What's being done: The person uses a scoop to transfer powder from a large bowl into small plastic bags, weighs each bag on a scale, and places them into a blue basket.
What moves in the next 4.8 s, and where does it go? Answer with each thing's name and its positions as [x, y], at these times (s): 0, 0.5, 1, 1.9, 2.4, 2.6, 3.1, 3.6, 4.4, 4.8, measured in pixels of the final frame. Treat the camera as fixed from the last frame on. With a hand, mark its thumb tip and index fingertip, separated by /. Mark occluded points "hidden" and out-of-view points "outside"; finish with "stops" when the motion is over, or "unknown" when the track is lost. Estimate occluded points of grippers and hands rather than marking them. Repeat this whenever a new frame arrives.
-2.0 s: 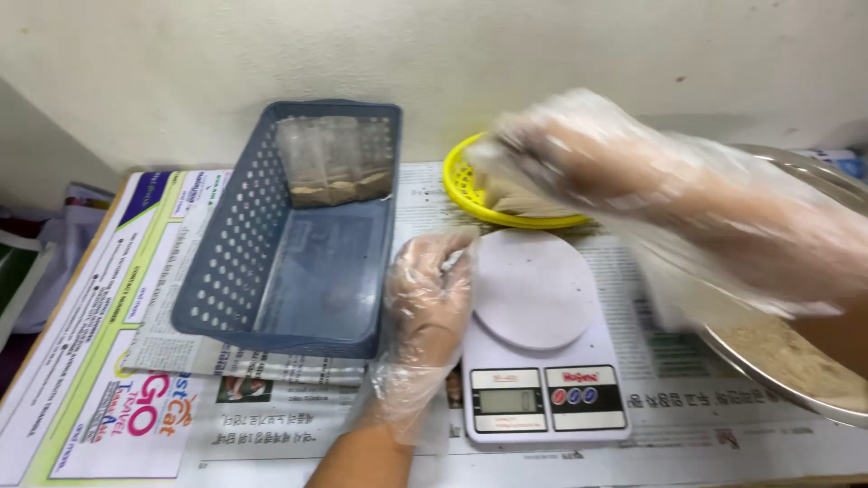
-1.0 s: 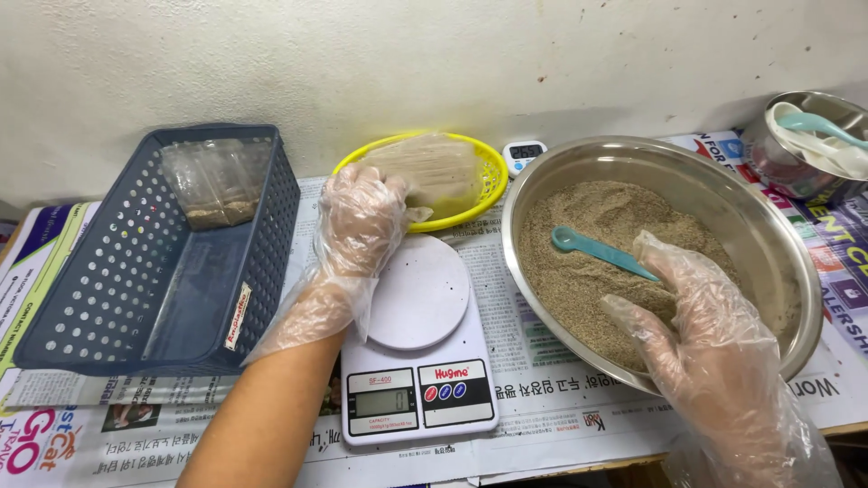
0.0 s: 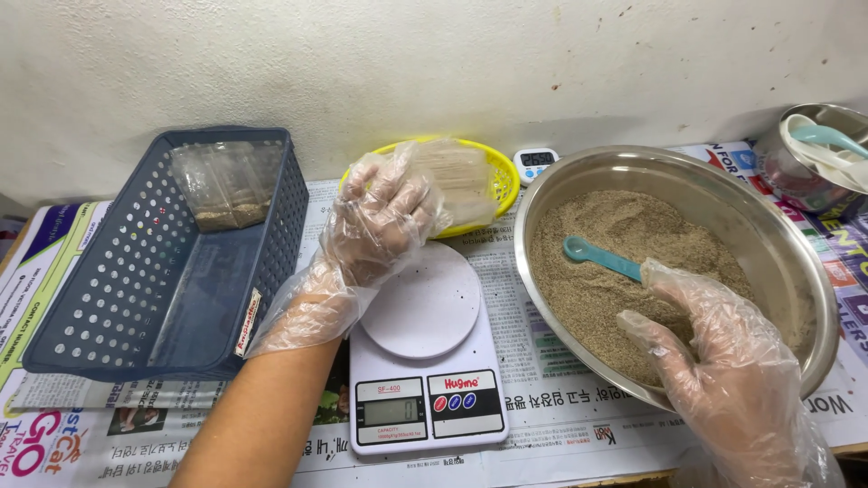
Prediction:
teal measuring scoop: [606, 259] [606, 259] hidden hidden hidden hidden hidden [600, 258] [629, 204] [598, 247]
small clear plastic bag: [441, 176] [476, 181] [592, 241] [609, 258] [596, 270] [592, 264] [587, 270] [522, 242] stops
left hand: [449, 206]/[436, 197] [464, 180]/[450, 185] [587, 238]/[573, 231] [603, 268]/[588, 249] [602, 256]/[573, 278] [590, 250]/[571, 273] [581, 258]/[569, 245] [508, 230]/[503, 261] [507, 222]/[507, 243] [507, 217]/[511, 240]
right hand: [636, 324]/[650, 280] [627, 326]/[652, 260] [601, 256]/[611, 264] [620, 253]/[626, 271] [655, 184]/[665, 224] [600, 230]/[627, 277] [598, 225]/[611, 263] [600, 279]/[628, 272] [651, 195]/[635, 193] [611, 225]/[594, 220]

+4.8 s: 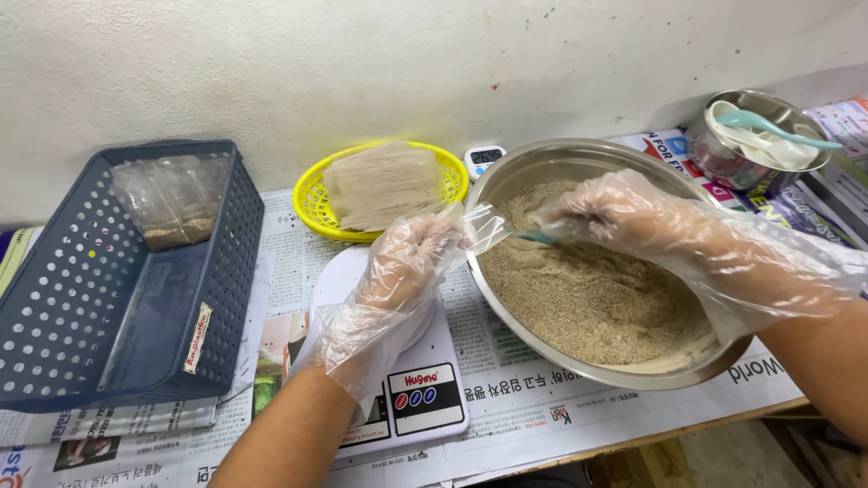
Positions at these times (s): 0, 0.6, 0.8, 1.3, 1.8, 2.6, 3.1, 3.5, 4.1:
teal measuring scoop: [548, 236] [590, 222] [605, 212] [628, 168] [610, 178] [553, 201] [559, 190] [580, 193] hidden
small clear plastic bag: [477, 230] [503, 234] [510, 232] [531, 227] [545, 220] [552, 232] [529, 224] [481, 234] [385, 268]
left hand: [460, 213]/[467, 235] [476, 226]/[487, 233] [496, 225]/[504, 232] [516, 224]/[524, 233] [526, 209]/[522, 202] [561, 227]/[573, 200] [510, 213]/[504, 213] [476, 245]/[469, 236] [391, 282]/[391, 279]
right hand: [559, 213]/[544, 210] [588, 238]/[566, 218] [610, 219]/[588, 202] [650, 178]/[616, 156] [624, 191]/[589, 170] [614, 176]/[552, 183] [597, 164]/[578, 170] [561, 202]/[566, 191] [407, 240]/[395, 195]

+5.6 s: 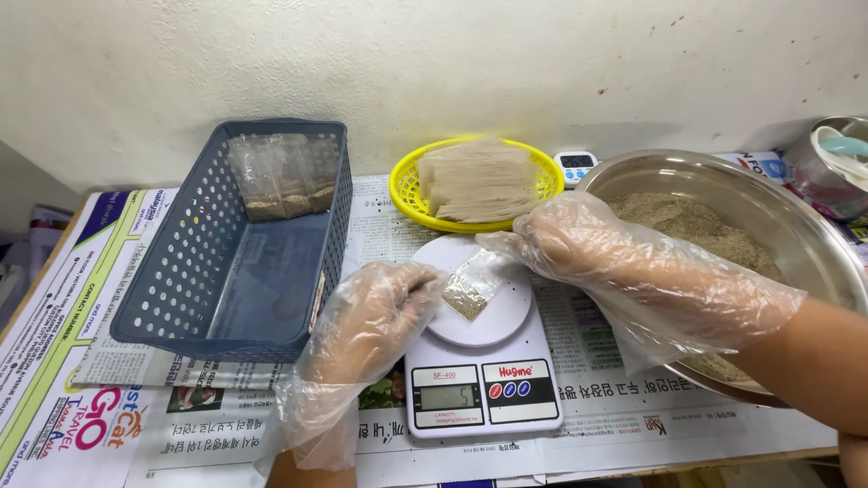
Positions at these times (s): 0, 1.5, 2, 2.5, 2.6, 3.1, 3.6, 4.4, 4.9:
small clear plastic bag: [477, 281] [265, 189] stops
small clear plastic bag: hidden hidden hidden hidden hidden hidden hidden [505, 159] [594, 243]
left hand: [431, 274]/[439, 277] [396, 240]/[391, 223] [394, 229]/[394, 203] [429, 247]/[417, 242] [435, 257]/[428, 238] [459, 285]/[456, 249] [449, 276]/[445, 241] [458, 268]/[455, 239] [579, 243]/[549, 189]
right hand: [494, 226]/[515, 224] [271, 183]/[268, 178] [291, 137]/[296, 151] [362, 124]/[386, 110] [449, 129]/[467, 129] [520, 226]/[523, 204] [488, 209]/[507, 199] [520, 154]/[524, 169] [604, 229]/[612, 253]

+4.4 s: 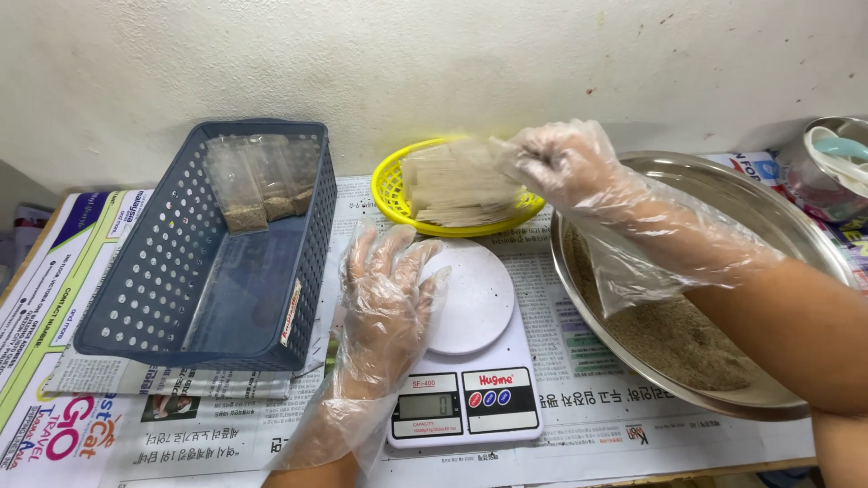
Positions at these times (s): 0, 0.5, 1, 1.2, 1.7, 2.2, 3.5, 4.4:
teal measuring scoop: [649, 249] [649, 249] [649, 249] [649, 249] [649, 249] [643, 246] [669, 242] [671, 223]
small clear plastic bag: [486, 163] [574, 251] [610, 278] [609, 262] [582, 245] [560, 249] [592, 230] [583, 225]
left hand: [437, 276]/[435, 245] [559, 252]/[529, 195] [597, 283]/[589, 226] [635, 265]/[616, 249] [572, 240]/[560, 244] [550, 238]/[544, 255] [588, 206]/[582, 246] [573, 218]/[569, 249]
right hand: [501, 158]/[506, 173] [585, 238]/[594, 262] [618, 249]/[636, 269] [625, 235]/[649, 258] [670, 214]/[659, 243] [670, 250]/[677, 253] [697, 237]/[681, 244] [706, 221]/[681, 220]

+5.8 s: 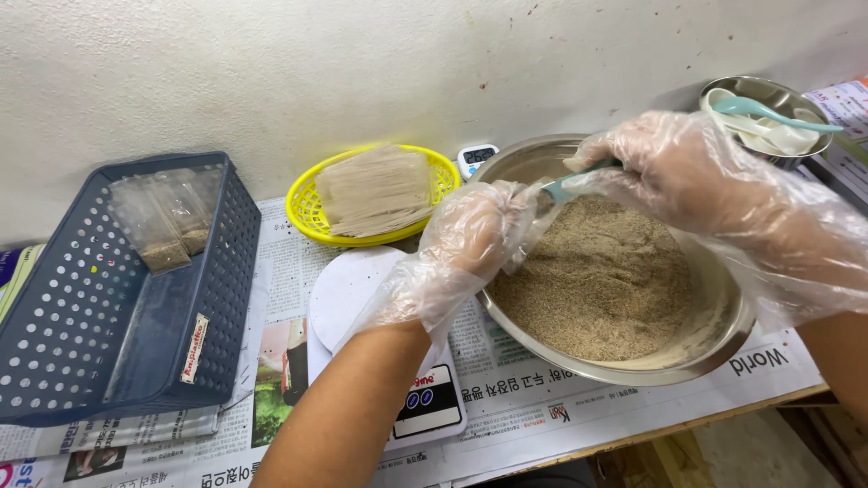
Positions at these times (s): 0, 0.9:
small clear plastic bag: [533, 217] [513, 233]
left hand: [538, 209]/[547, 204] [500, 226]/[509, 194]
right hand: [604, 178]/[585, 169] [609, 166]/[610, 162]

